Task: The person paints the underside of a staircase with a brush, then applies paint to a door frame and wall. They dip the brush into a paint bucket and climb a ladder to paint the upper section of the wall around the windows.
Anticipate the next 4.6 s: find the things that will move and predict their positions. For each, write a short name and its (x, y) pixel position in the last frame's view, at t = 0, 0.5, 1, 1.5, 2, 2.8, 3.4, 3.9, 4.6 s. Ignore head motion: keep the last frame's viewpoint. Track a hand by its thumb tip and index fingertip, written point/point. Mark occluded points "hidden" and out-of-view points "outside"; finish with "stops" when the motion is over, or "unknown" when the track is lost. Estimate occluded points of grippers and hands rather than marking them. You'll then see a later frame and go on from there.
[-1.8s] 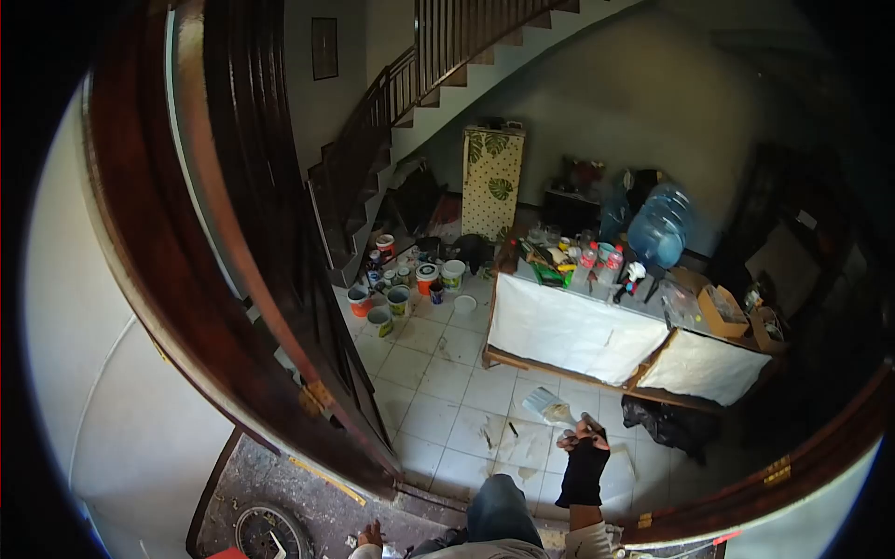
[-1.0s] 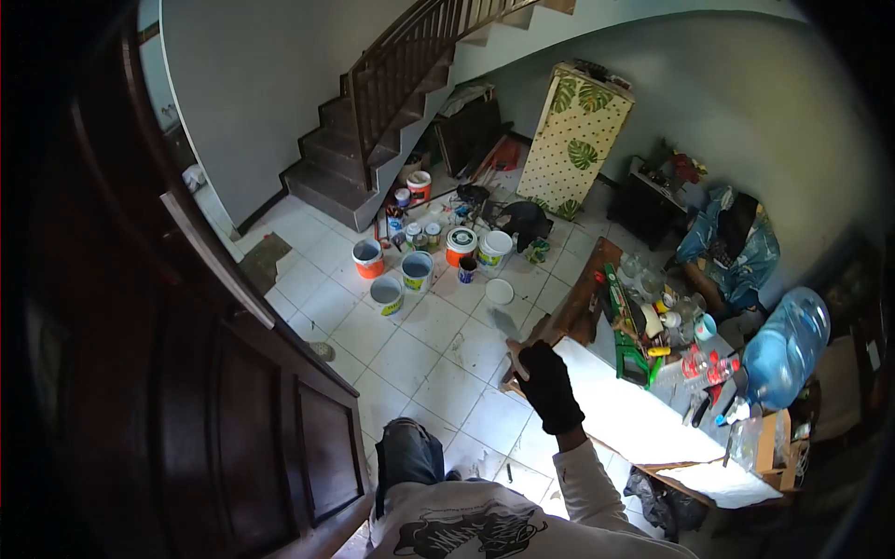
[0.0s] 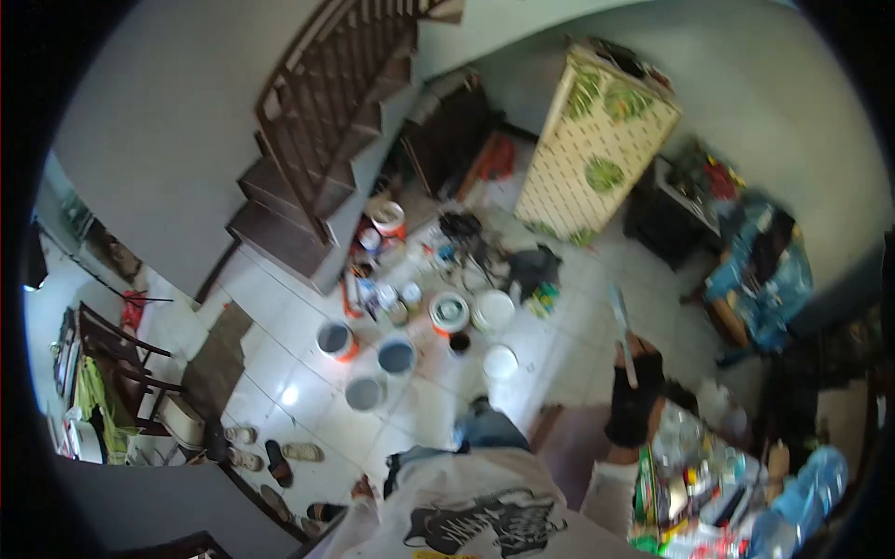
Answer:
paintbrush with orange-tipped handle: (622, 330) (621, 230) (579, 115) (525, 29) (495, 7) (497, 11) (496, 14) (454, 30) (453, 25)
left hand: (368, 466)/(364, 473) (327, 360)/(341, 365) (279, 73)/(268, 65) (294, 47)/(280, 46) (297, 41)/(281, 47) stops
right hand: (622, 351)/(630, 335) (623, 245)/(628, 235) (584, 122)/(590, 120) (531, 31)/(535, 29) (498, 7)/(501, 6) (500, 7)/(500, 7) (498, 10)/(499, 10) (455, 30)/(457, 27) (453, 25)/(454, 22)

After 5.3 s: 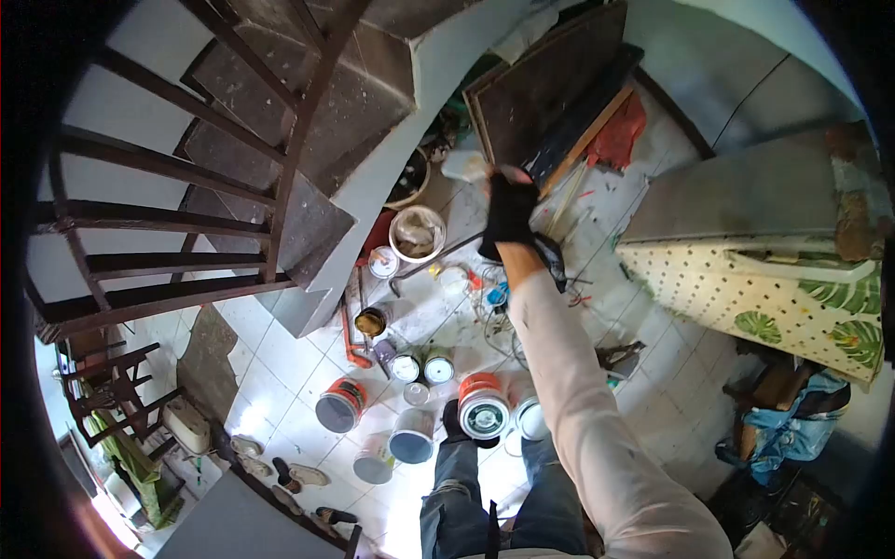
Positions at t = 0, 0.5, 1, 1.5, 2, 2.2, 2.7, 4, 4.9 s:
paintbrush with orange-tipped handle: (475, 169) (498, 261) (515, 344) (592, 470) (608, 512) (583, 536) outside (187, 539) (221, 550)

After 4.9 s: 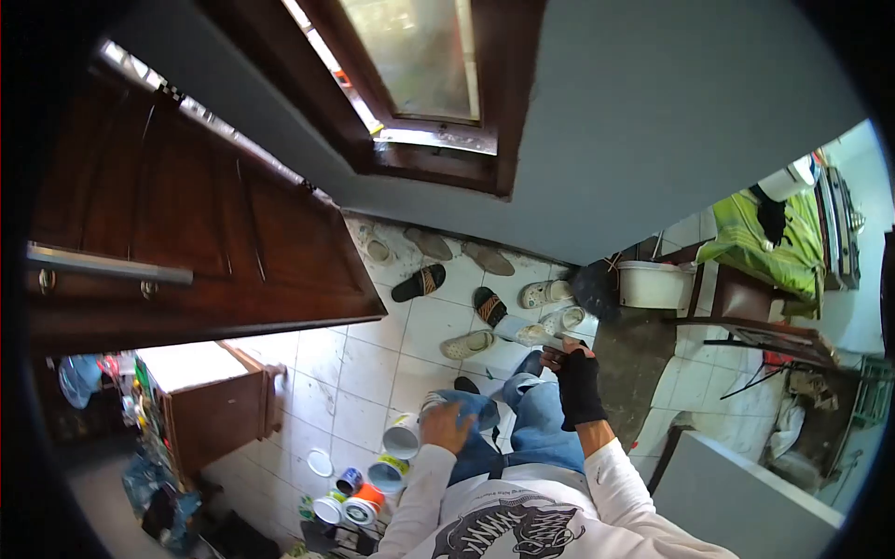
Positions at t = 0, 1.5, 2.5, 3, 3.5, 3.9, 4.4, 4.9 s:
paintbrush with orange-tipped handle: (538, 337) (460, 218) (447, 214) stops
left hand: (477, 419)/(464, 403) (389, 361)/(385, 347) (373, 366)/(384, 346) stops
right hand: (570, 338)/(556, 339) (452, 232)/(461, 230) (441, 225)/(451, 225) stops

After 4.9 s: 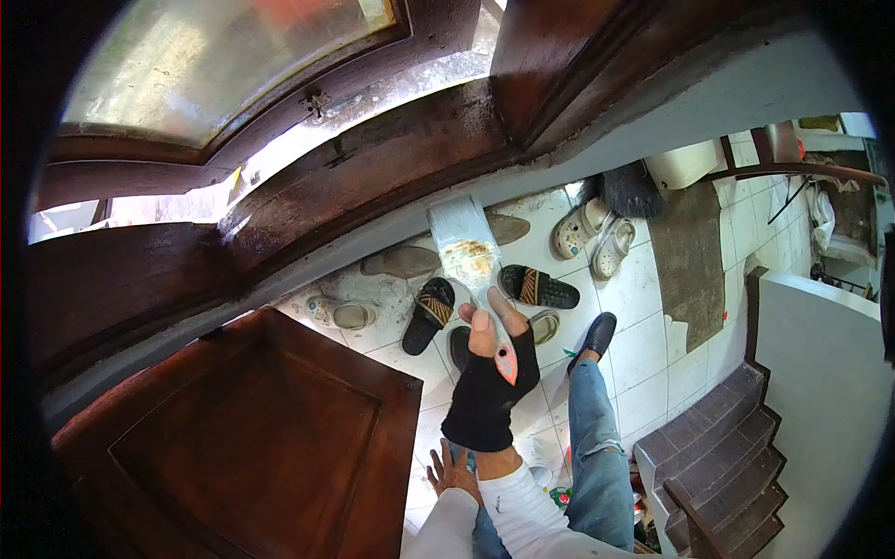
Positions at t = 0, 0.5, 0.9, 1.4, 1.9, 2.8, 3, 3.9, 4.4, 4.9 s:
paintbrush with orange-tipped handle: (473, 274) (471, 278) (433, 292) (430, 278) (449, 271) (487, 255) (494, 253) (525, 244) (542, 238) (561, 231)
left hand: (471, 483)/(463, 446) (480, 469)/(463, 446) (483, 461)/(462, 443) stops
right hand: (481, 318)/(494, 292) (478, 325)/(489, 302) (457, 328)/(463, 306) (452, 307)/(459, 285) (475, 295)/(477, 276) (509, 282)/(509, 264) (518, 277)/(515, 261) (547, 267)/(548, 251) (566, 260)/(567, 245) (586, 252)/(586, 240)

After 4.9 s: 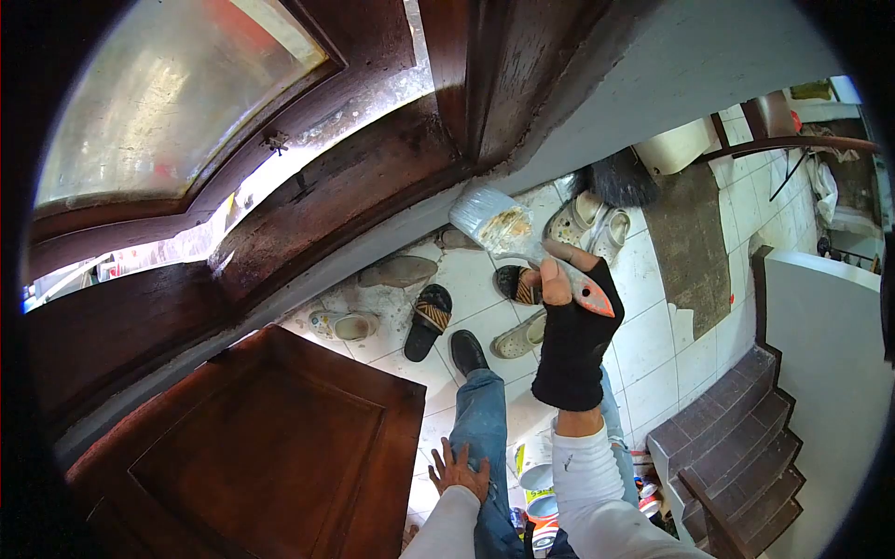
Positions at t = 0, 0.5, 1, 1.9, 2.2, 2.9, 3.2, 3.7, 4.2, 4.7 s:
paintbrush with orange-tipped handle: (520, 242) (534, 237) (546, 237) (537, 239) (500, 291) (266, 373) (273, 356) (293, 345) (312, 335) (333, 324)
right hand: (546, 262)/(549, 247) (564, 257)/(565, 243) (569, 262)/(574, 247) (553, 275)/(563, 256) (521, 326)/(530, 299) (283, 389)/(281, 367) (287, 373)/(290, 350) (309, 364)/(310, 343) (327, 356)/(331, 334) (352, 343)/(354, 320)

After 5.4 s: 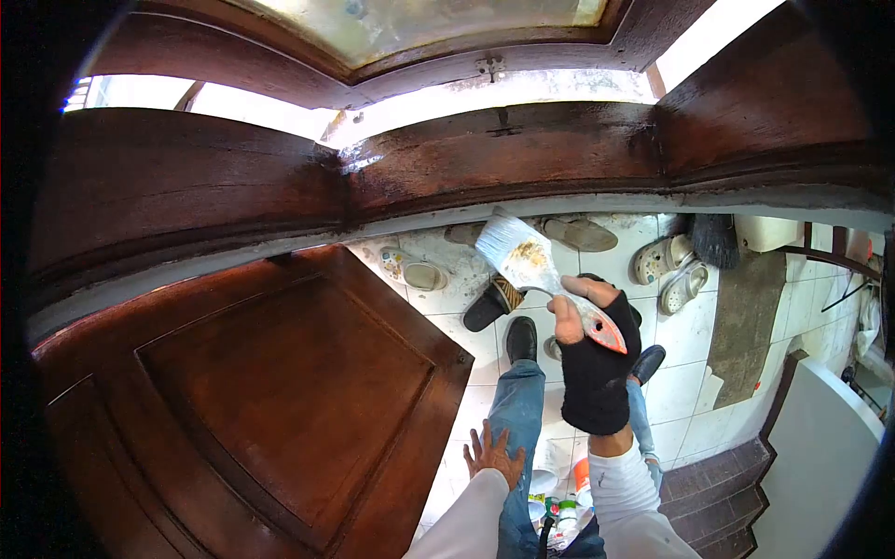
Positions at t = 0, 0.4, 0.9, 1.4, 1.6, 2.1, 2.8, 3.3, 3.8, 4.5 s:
paintbrush with orange-tipped handle: (540, 271) (462, 305) (468, 317) (436, 303) (420, 290) (429, 277) (457, 271) (479, 268) (498, 265) (523, 262)
right hand: (549, 308)/(564, 284) (499, 362)/(477, 330) (485, 379)/(470, 350) (459, 345)/(469, 316) (443, 329)/(450, 304) (448, 313)/(455, 287) (480, 308)/(486, 283) (500, 304)/(507, 279) (520, 301)/(529, 274) (546, 296)/(553, 271)

